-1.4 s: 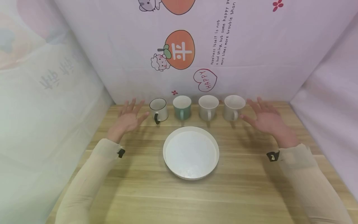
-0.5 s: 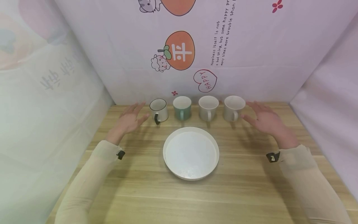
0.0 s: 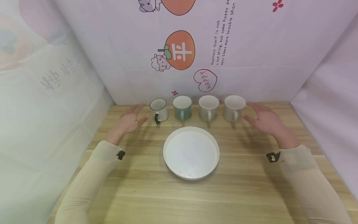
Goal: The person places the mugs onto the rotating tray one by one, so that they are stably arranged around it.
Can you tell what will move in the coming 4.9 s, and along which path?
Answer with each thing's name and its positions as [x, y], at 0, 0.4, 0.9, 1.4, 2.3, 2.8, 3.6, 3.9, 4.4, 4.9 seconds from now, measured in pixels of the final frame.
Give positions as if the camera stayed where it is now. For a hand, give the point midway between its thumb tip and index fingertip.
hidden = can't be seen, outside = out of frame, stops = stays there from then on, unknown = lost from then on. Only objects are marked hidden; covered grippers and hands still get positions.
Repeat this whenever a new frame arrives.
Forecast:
left hand: [150, 109] [151, 110] [150, 113] [151, 115] [153, 120] [155, 124] [157, 128] [159, 130] [161, 133] [163, 135]

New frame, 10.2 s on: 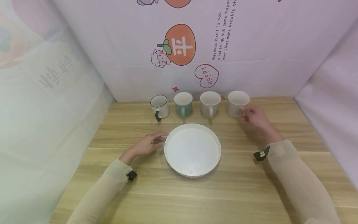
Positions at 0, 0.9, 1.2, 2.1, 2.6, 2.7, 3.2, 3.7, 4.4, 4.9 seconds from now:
white ceramic mug: [238, 104] [238, 105] [239, 105] [236, 106] [232, 107] [231, 108] [223, 110] [216, 113] [204, 117] [195, 121]
right hand: [245, 111] [247, 111] [248, 112] [248, 115] [243, 117] [243, 117] [237, 119] [231, 121] [220, 127] [211, 131]

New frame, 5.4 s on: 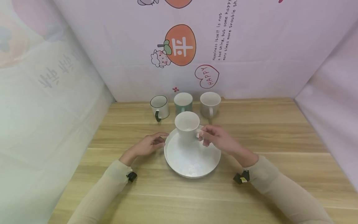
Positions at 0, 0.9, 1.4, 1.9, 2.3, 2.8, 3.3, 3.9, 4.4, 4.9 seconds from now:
white ceramic mug: [187, 126] [180, 130] [178, 131] stops
right hand: [204, 135] [195, 139] [193, 140] [193, 140] [193, 137] [195, 130] [194, 127] [196, 122] [201, 120] [210, 123]

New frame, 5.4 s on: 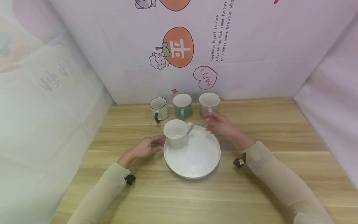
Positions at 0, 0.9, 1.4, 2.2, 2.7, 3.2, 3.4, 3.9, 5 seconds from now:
right hand: [209, 119] [214, 116] [217, 114] [217, 113] [215, 114] [215, 115] [217, 114] [219, 113] [221, 110]

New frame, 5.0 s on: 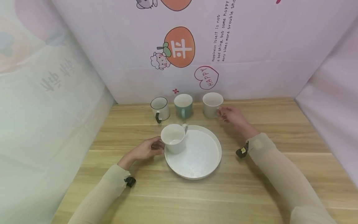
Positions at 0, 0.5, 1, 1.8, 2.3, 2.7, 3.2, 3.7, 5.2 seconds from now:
white ceramic mug: [213, 105] [213, 105] [212, 105] [214, 106] [215, 107] [213, 109] [212, 111] [210, 114] [199, 128]
right hand: [222, 110] [222, 110] [222, 110] [225, 111] [226, 112] [226, 114] [226, 116] [225, 120] [216, 133]

